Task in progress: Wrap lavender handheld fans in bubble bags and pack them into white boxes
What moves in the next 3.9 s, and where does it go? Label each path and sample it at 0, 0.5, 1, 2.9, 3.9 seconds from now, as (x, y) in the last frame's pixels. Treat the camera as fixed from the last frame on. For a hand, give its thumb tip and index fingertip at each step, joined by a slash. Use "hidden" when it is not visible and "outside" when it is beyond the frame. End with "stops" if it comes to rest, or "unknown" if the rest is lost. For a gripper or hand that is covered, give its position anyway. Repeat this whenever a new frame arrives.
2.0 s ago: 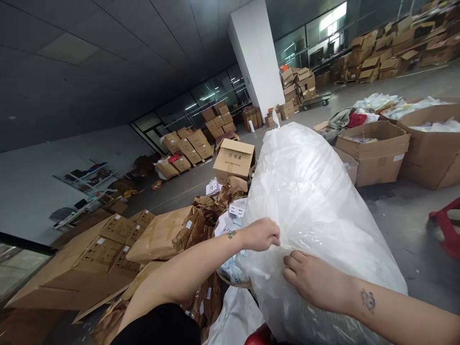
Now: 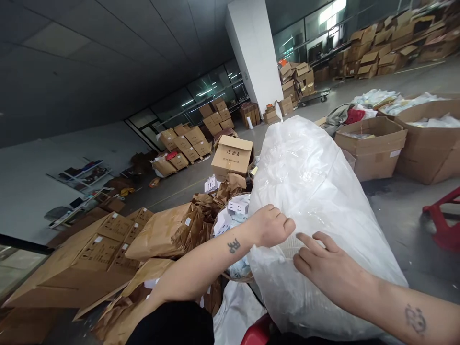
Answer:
large white plastic sack: (316, 220) (316, 224) (316, 222) (307, 216) (303, 212)
left hand: (283, 224)/(283, 226) (274, 218)/(269, 219) (284, 210)/(288, 189) (280, 195)/(279, 186) (296, 169)/(296, 159)
right hand: (309, 265)/(301, 265) (310, 283)/(308, 281) (320, 263)/(312, 259) (301, 195)/(305, 199) (323, 193)/(316, 195)

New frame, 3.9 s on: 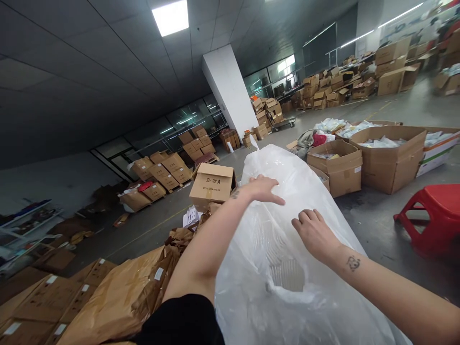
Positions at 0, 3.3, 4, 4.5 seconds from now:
large white plastic sack: (291, 254) (301, 235) (307, 234) (300, 236)
left hand: (276, 203)/(275, 191) (254, 149)/(254, 140) (269, 162)/(266, 160) (276, 246)/(268, 234)
right hand: (308, 229)/(300, 230) (322, 196)/(313, 186) (328, 195)/(314, 193) (309, 164)/(301, 154)

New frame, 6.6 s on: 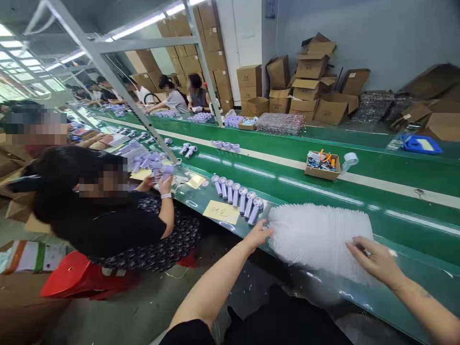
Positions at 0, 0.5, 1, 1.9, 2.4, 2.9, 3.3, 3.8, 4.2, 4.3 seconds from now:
stack of bubble bags: (320, 238) (336, 246) (315, 236) (330, 235) (322, 232) (324, 233) (327, 227) stops
left hand: (273, 231)/(268, 222) (297, 238)/(292, 235) (287, 229)/(281, 215) (296, 208)/(293, 217) (279, 187)/(282, 203) (292, 224)/(289, 225) (287, 209)/(284, 214) (285, 207)/(284, 214) (290, 211)/(284, 216) (290, 213)/(288, 215)

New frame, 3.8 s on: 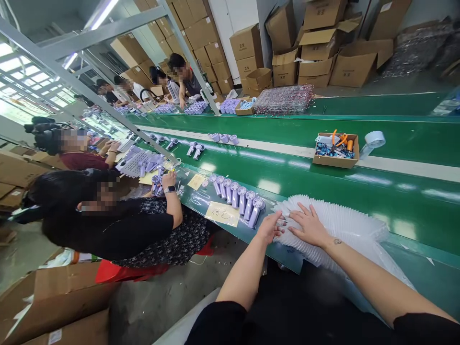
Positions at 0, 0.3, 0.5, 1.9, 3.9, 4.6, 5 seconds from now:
thin white tie string: hidden hidden hidden (328, 188) (416, 278) outside hidden
lavender handheld fan: (256, 211) (256, 211) (256, 211) (256, 211) (250, 196) outside outside
clear bubble bag: hidden hidden hidden hidden hidden (404, 250) outside
left hand: (284, 213)/(284, 219) (291, 216)/(285, 221) (291, 220)/(288, 222) (278, 222)/(275, 214) (256, 201)/(250, 208) (404, 302)/(400, 299) outside
right hand: (290, 227)/(287, 216) (289, 226)/(288, 221) (289, 226)/(288, 221) (361, 208)/(360, 211) (437, 292)/(440, 290) outside outside

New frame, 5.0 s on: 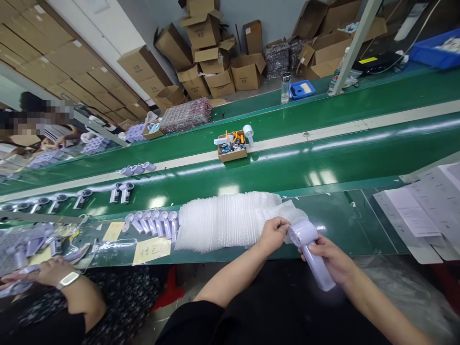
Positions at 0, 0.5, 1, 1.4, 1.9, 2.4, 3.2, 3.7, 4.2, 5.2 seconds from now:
lavender handheld fan: (311, 251) (311, 249) (328, 256) (346, 264) (329, 228) (303, 202) hidden hidden hidden hidden
clear bubble bag: (289, 217) (286, 208) (293, 212) (332, 237) (336, 231) (303, 200) hidden hidden hidden hidden
small white box: hidden hidden hidden hidden hidden (375, 218) (319, 215) (313, 147) stops
lavender handheld fan: (173, 225) (173, 225) (173, 225) (173, 225) (173, 225) (173, 225) (173, 225) (185, 228) (179, 219) (326, 254)
left hand: (287, 227)/(291, 228) (290, 223)/(293, 225) (303, 238)/(305, 241) (337, 246)/(326, 248) (332, 224)/(332, 221) (285, 184)/(281, 188) (323, 237)/(323, 221) (159, 236)/(162, 235) (165, 218)/(164, 226) (278, 227)/(278, 227)

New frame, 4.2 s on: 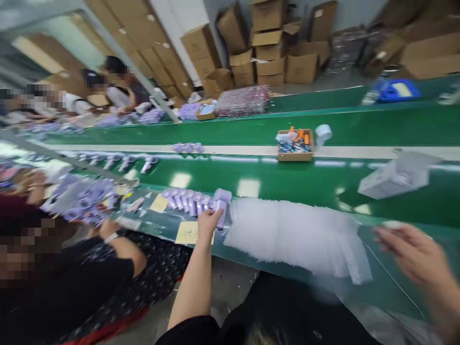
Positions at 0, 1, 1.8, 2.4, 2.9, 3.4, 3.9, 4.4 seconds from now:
lavender handheld fan: (221, 206) (451, 328) (437, 324) (448, 337) (448, 319) (436, 318) (451, 314) (455, 318)
clear bubble bag: hidden (359, 231) (411, 247) outside outside (415, 259) (437, 253) (421, 281)
left hand: (227, 209)/(224, 217) (361, 263)/(359, 262) (400, 280)/(405, 284) (437, 287)/(435, 289) (452, 295)/(433, 277) (422, 299)/(426, 300) outside outside
right hand: (372, 235)/(371, 230) outside/(453, 316) (452, 309)/(440, 299) (459, 313)/(452, 313) outside (444, 304)/(444, 306) outside outside

